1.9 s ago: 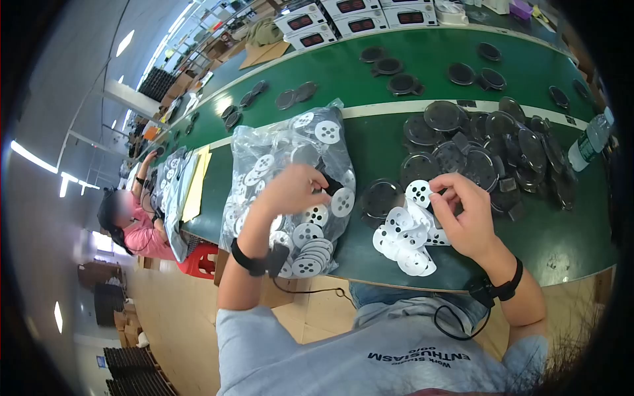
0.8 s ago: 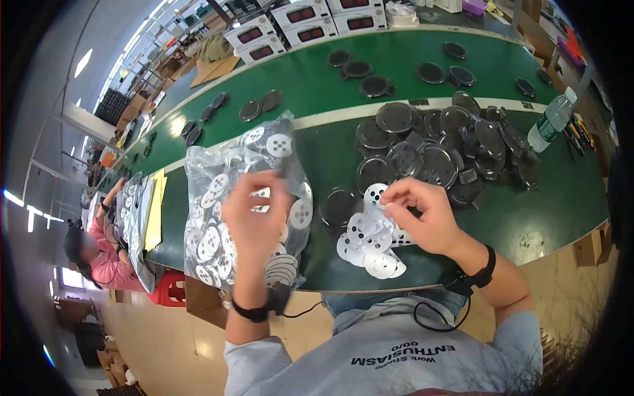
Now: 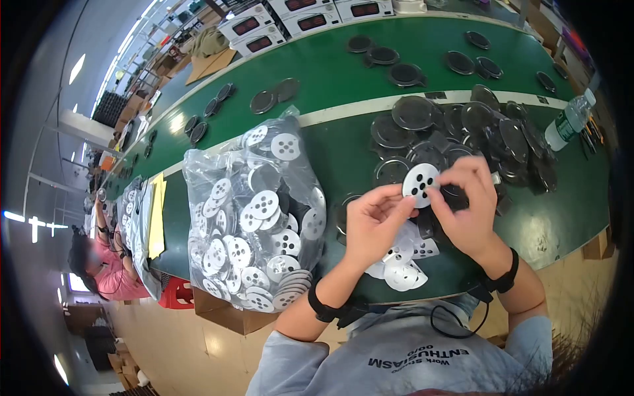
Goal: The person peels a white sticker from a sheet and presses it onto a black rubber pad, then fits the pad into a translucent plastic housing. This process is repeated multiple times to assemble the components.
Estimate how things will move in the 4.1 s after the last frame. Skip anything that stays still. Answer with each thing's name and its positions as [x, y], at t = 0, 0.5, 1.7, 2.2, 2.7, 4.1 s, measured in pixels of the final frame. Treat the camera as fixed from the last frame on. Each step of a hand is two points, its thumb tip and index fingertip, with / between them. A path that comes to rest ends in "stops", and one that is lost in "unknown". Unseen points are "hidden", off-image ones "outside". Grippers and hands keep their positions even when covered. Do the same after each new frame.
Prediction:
black rubber pad: [421, 185] [415, 187] [412, 189] [416, 191] stops
left hand: [411, 202]/[411, 188] [412, 208]/[412, 193] [410, 209]/[408, 197] [412, 210]/[411, 197] [413, 211]/[412, 200] [408, 212]/[406, 201]
right hand: [440, 187]/[443, 173] [425, 208]/[425, 193] [430, 210]/[425, 197] [433, 208]/[430, 200] stops

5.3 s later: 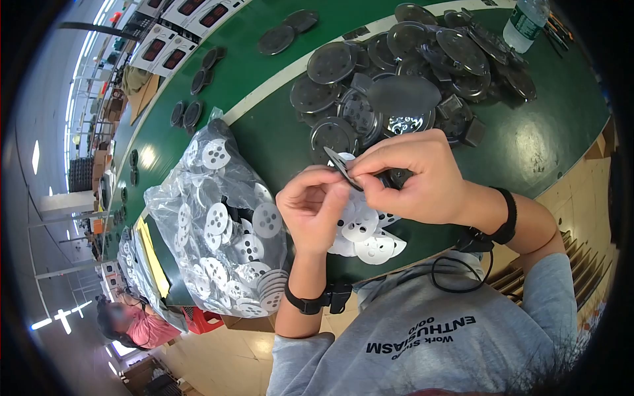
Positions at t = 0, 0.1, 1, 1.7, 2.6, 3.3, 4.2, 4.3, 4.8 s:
black rubber pad: [342, 168] [342, 168] [352, 168] [374, 220] [410, 149] [435, 145] [433, 146] [433, 146] [426, 150]
translucent round plastic housing: [300, 22] [300, 22] [300, 22] [300, 22] [300, 22] outside outside outside outside
translucent round plastic housing: [275, 40] [275, 40] [275, 40] [275, 40] outside outside outside outside outside
white perforated sticker backing: [341, 165] [341, 165] [350, 156] [339, 184] hidden hidden hidden hidden hidden
left hand: [348, 192]/[336, 174] [354, 193]/[337, 172] [348, 183]/[340, 172] [343, 211]/[349, 197] outside [386, 7]/outside outside outside/[318, 1] [354, 11]/[331, 8]
right hand: [366, 181]/[362, 174] [367, 179]/[365, 172] [375, 172]/[379, 169] [374, 215]/[373, 203] [408, 117]/[396, 136] [444, 118]/[423, 137] [437, 120]/[426, 141] [438, 122]/[424, 141] [433, 122]/[416, 141]

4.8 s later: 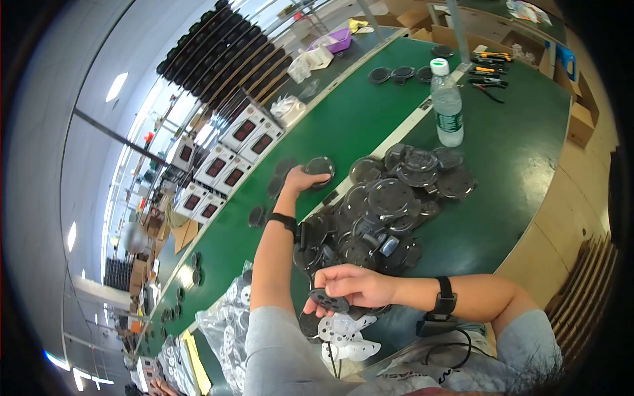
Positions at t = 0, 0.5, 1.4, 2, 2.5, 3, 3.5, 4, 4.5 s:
black rubber pad: [329, 300] [309, 308] [302, 323] [300, 313] [297, 305] [311, 288] [313, 290] [315, 290] [304, 299]
translucent round plastic housing: [319, 170] [289, 179] [286, 306] [296, 292] [315, 295] [323, 293] [325, 294] [322, 295] [318, 297]
translucent round plastic housing: [318, 174] [280, 189] [283, 311] [301, 297] [290, 284] stops
left hand: [326, 176]/[312, 173] [288, 183]/[286, 177] [268, 323]/[268, 319] [293, 306]/[271, 294] [297, 306]/[298, 296] [320, 314]/[302, 290] [323, 317]/[305, 290] [321, 317]/[303, 291] [311, 313]/[303, 294]
right hand: [328, 288]/[327, 296] [329, 285]/[322, 292] [322, 311]/[313, 300] [316, 303]/[309, 294] [319, 315]/[308, 293] [323, 291]/[310, 282] [321, 294]/[310, 282] [324, 295]/[310, 282] [326, 305]/[310, 287]

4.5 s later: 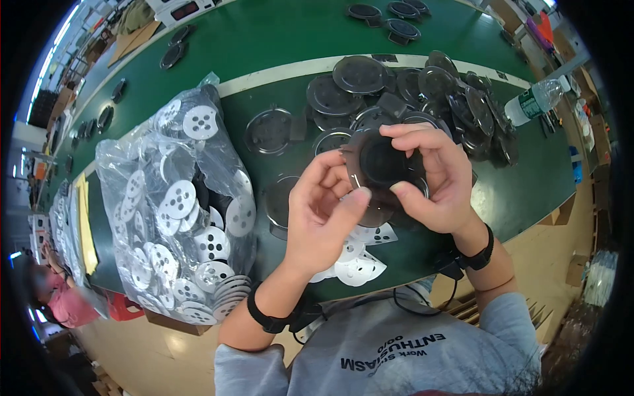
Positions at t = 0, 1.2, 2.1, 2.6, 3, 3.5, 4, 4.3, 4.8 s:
black rubber pad: [382, 159] [420, 176] [318, 31] [402, 12] stops
black rubber pad: hidden hidden hidden [243, 219] [239, 219] [212, 204] [381, 164] [369, 168] [369, 169]
translucent round plastic housing: [379, 167] [419, 172] [317, 32] [402, 13] stops
white perforated sticker backing: hidden hidden hidden [243, 219] [242, 219] [212, 204] [381, 163] [370, 168] [370, 167]
left hand: [366, 191]/[356, 150] [357, 172]/[339, 175] [280, 31]/[279, 44] [227, 226]/[222, 214] [235, 221]/[231, 198] [192, 205]/[186, 199] [366, 194]/[369, 181] [365, 201]/[365, 189] [370, 202]/[369, 188]
right hand: [397, 188]/[398, 144] [396, 179]/[385, 149] [395, 178]/[388, 145] [421, 197]/[429, 211] [407, 192]/[397, 207] [395, 212]/[391, 210] [400, 194]/[407, 182] [392, 195]/[394, 183] [392, 196]/[396, 187]

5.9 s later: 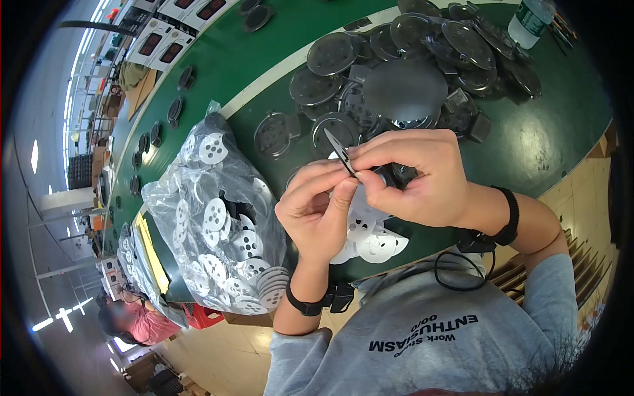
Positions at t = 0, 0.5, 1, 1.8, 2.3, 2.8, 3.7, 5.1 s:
black rubber pad: [340, 153] [356, 167] [275, 161] [367, 158] [359, 167] [373, 140] [353, 131] [357, 127]
translucent round plastic housing: [274, 134] [274, 134] [274, 134] [274, 130] [228, 137] [302, 130] [365, 138] hidden
white perforated sticker backing: [340, 150] [361, 171] [354, 204] [365, 215] [365, 215] [365, 215] hidden hidden
left hand: [354, 184]/[346, 169] [352, 178]/[347, 170] [243, 182]/[249, 173] [293, 147]/[267, 113] [175, 128]/[208, 109] [297, 170]/[291, 138] [339, 174]/[324, 140] unknown
right hand: [366, 173]/[367, 166] [370, 174]/[378, 166] [367, 194]/[387, 188] [384, 157]/[360, 148] [378, 197]/[358, 153] [408, 156]/[364, 125] [365, 162]/[353, 117] [369, 149]/[363, 113]

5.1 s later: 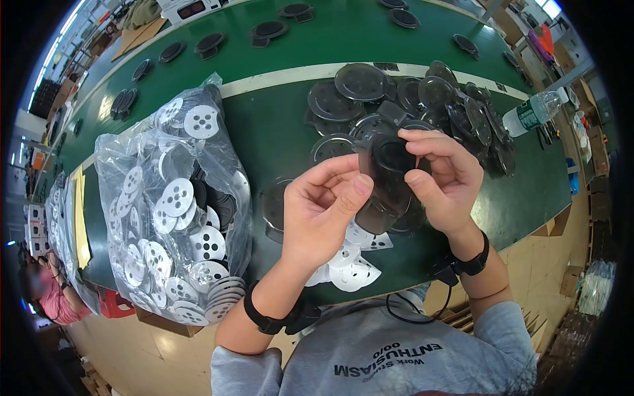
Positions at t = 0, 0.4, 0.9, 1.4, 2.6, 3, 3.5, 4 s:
black rubber pad: [394, 155] [393, 160] [395, 170] [402, 172] [425, 176] [421, 173] [315, 30] [317, 21]
translucent round plastic housing: hidden [389, 170] [392, 170] [399, 171] [425, 173] [420, 170] [315, 32] [317, 23]
right hand: [402, 178]/[412, 146] [390, 193]/[408, 148] [386, 200]/[405, 160] [382, 207]/[406, 162] [407, 172]/[404, 165] [397, 190]/[388, 154] [387, 198]/[386, 152] [381, 211]/[377, 177]

